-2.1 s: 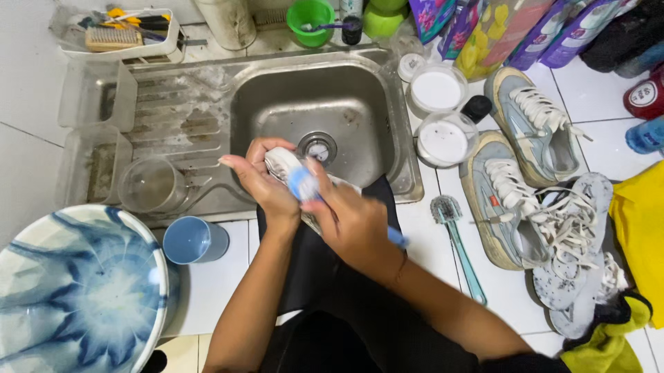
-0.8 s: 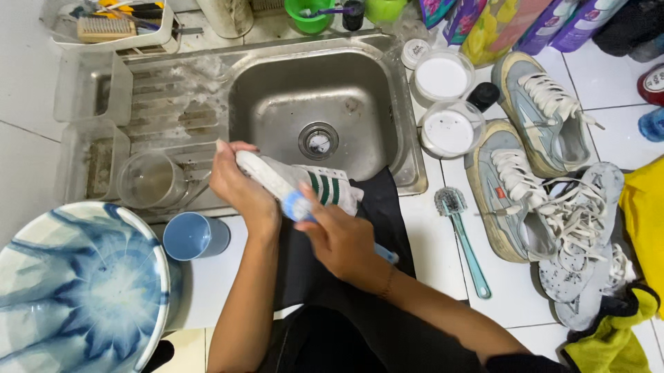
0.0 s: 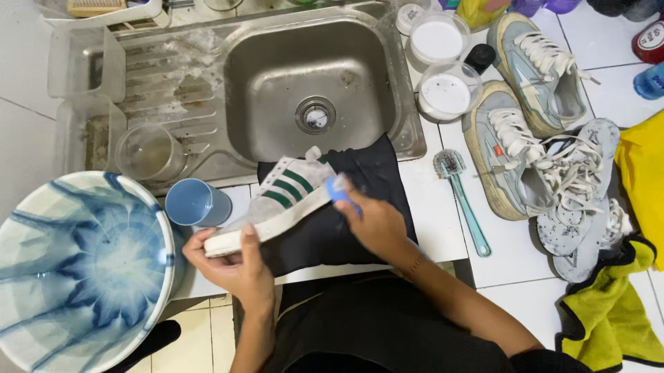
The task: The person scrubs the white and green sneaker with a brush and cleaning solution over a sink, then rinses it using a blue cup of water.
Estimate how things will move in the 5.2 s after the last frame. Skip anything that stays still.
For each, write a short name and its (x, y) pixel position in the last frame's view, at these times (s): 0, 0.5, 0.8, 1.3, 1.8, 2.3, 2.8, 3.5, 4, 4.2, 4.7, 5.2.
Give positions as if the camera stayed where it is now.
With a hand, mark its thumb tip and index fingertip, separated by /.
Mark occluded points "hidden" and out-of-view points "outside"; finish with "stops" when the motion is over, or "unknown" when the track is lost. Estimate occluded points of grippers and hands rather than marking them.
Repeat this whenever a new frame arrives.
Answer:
blue long-handled scrub brush: (358, 209) (383, 213) (381, 213) (364, 220) (372, 207) (382, 212) (345, 247) (340, 233) (360, 202) (340, 226) (363, 205) (342, 239)
left hand: (244, 227)/(212, 234) (250, 233)/(218, 238) (245, 228)/(215, 235) (245, 232)/(217, 237) (252, 240)/(214, 246) (243, 233)/(210, 242) (242, 232)/(209, 242) (240, 234)/(215, 244) (234, 236)/(204, 247) (241, 234)/(207, 245) (236, 242)/(207, 251) (233, 244)/(206, 255)
right hand: (341, 203)/(344, 180) (340, 198)/(340, 175) (339, 199)/(336, 186) (344, 220)/(318, 216) (339, 193)/(349, 202) (338, 203)/(342, 182) (307, 250)/(306, 224) (316, 239)/(302, 232) (335, 196)/(338, 171) (307, 226)/(308, 196) (337, 198)/(339, 181) (312, 236)/(312, 209)

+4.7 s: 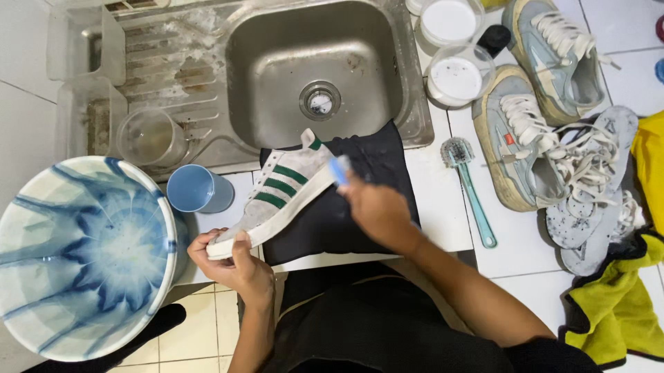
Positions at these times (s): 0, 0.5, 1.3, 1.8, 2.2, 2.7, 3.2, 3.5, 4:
white sneaker with green stripes: (278, 194) (276, 195) (316, 128) (304, 135) (306, 134) (292, 136) (280, 141) (288, 145) (295, 146)
blue long-handled scrub brush: (368, 197) (346, 230) (386, 113) (356, 109) (363, 134) (360, 141) (346, 153) (346, 133) (420, 89)
left hand: (239, 232)/(209, 240) (235, 234)/(209, 244) (252, 214)/(231, 194) (302, 91)/(290, 83) (313, 110)/(309, 116) (295, 117)/(292, 125) (271, 122)/(260, 113) (296, 126)/(284, 116) (245, 77)/(273, 95)
right hand: (342, 189)/(344, 172) (315, 227)/(316, 200) (362, 105)/(381, 109) (347, 117)/(350, 104) (342, 135)/(332, 100) (336, 140)/(330, 111) (333, 160)/(328, 140) (321, 130)/(312, 90) (402, 56)/(385, 112)

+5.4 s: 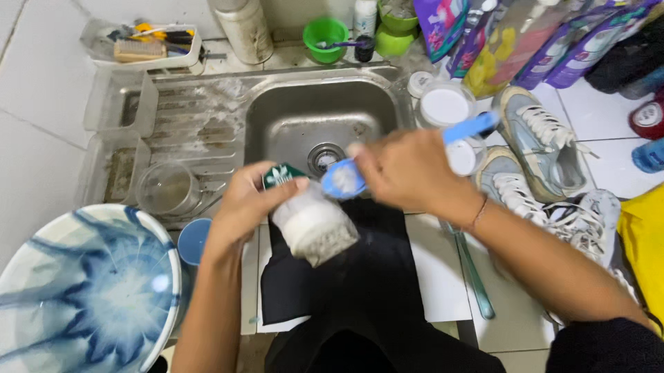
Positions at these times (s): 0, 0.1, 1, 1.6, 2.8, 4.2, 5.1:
white sneaker with green stripes: (308, 214) (305, 222) (287, 225) (279, 229) (181, 194) (138, 170) (308, 123)
blue long-handled scrub brush: (405, 155) (366, 185) (361, 226) (339, 228) (392, 258) stops
blue plastic cup: (194, 241) (194, 241) (194, 241) (194, 241) (194, 241) (13, 324) (375, 92)
left hand: (304, 183)/(295, 182) (301, 177)/(296, 172) (283, 186)/(276, 182) (275, 199)/(268, 193) (80, 178)/(71, 209) (28, 130)/(20, 154) (297, 79)/(281, 85)
right hand: (355, 154)/(382, 167) (316, 191)/(334, 190) (330, 219)/(340, 234) (302, 226)/(321, 240) (345, 235)/(346, 221) (119, 307)/(92, 268) (385, 142)/(379, 41)

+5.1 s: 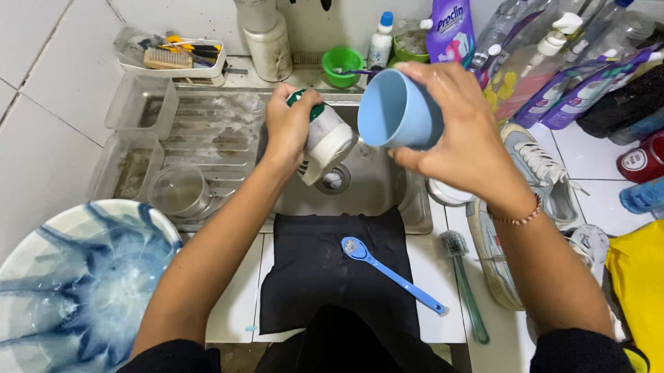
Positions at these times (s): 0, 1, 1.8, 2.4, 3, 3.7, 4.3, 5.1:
white sneaker with green stripes: (324, 137) (343, 144) (339, 144) (317, 140) (286, 139) (281, 153) (266, 156) (294, 197)
blue plastic cup: (399, 110) (389, 89) (402, 85) (437, 78) (448, 105) (438, 89) (436, 130) (356, 229)
left hand: (318, 97)/(303, 100) (337, 93)/(326, 98) (323, 95)/(308, 95) (269, 86)/(269, 93) (206, 90)/(219, 88) (183, 146)/(201, 144) (164, 163)/(181, 160) (277, 222)/(264, 218)
right hand: (398, 158)/(401, 69) (396, 134)/(385, 49) (389, 133)/(383, 48) (404, 131)/(406, 44) (410, 154)/(413, 80) (392, 139)/(396, 69) (397, 181)/(409, 124) (333, 295)/(333, 243)

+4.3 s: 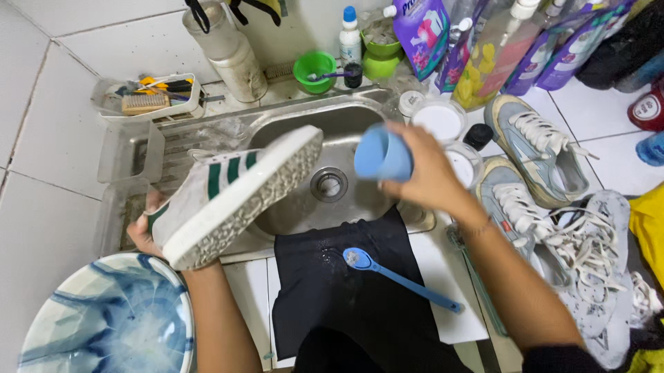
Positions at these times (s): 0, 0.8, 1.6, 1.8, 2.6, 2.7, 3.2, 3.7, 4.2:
white sneaker with green stripes: (233, 197) (261, 241) (285, 265) stops
blue long-handled scrub brush: (397, 278) (397, 278) (397, 278) (397, 278) (390, 275) (390, 266) (382, 235) (372, 183) (339, 200)
blue plastic cup: (383, 154) (329, 289) (294, 265) (257, 310) (233, 279) (244, 258) (325, 191) (239, 201) (220, 293)
left hand: (140, 220)/(157, 213) (260, 260)/(247, 258) (293, 318)/(254, 284) (296, 322)/(241, 296) (261, 281)/(207, 284) (266, 271)/(219, 264) (312, 209)/(329, 179) (257, 222)/(210, 201) (247, 296)/(208, 310)
right hand: (381, 189)/(381, 128) (334, 320)/(326, 264) (295, 301)/(303, 233) (267, 344)/(254, 278) (360, 268)/(357, 245) (362, 257)/(361, 244) (355, 202)/(354, 208) (361, 166)/(357, 166) (333, 210)/(329, 197)

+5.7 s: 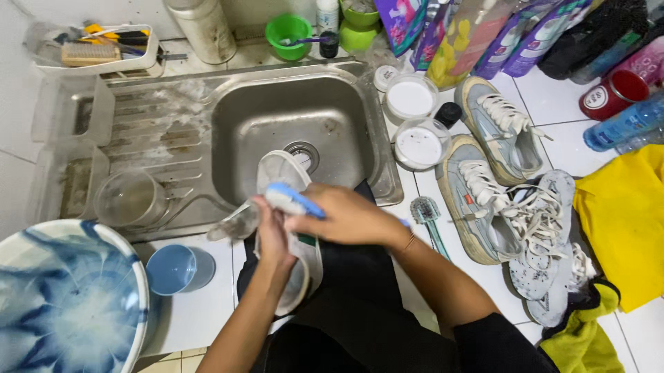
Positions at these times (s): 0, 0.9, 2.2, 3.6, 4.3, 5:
white sneaker with green stripes: (289, 233) (286, 233) (315, 229) (311, 230) stops
blue long-handled scrub brush: (316, 209) (452, 97) (445, 106) (435, 108) (438, 108) (441, 108)
left hand: (249, 194)/(284, 181) (237, 213)/(296, 220) (296, 199)/(325, 202) (294, 198)/(317, 199) stops
right hand: (290, 230)/(305, 220) (412, 101)/(413, 100) (404, 102)/(405, 99) (405, 106)/(403, 103) (406, 100)/(405, 97) (406, 99)/(407, 96)

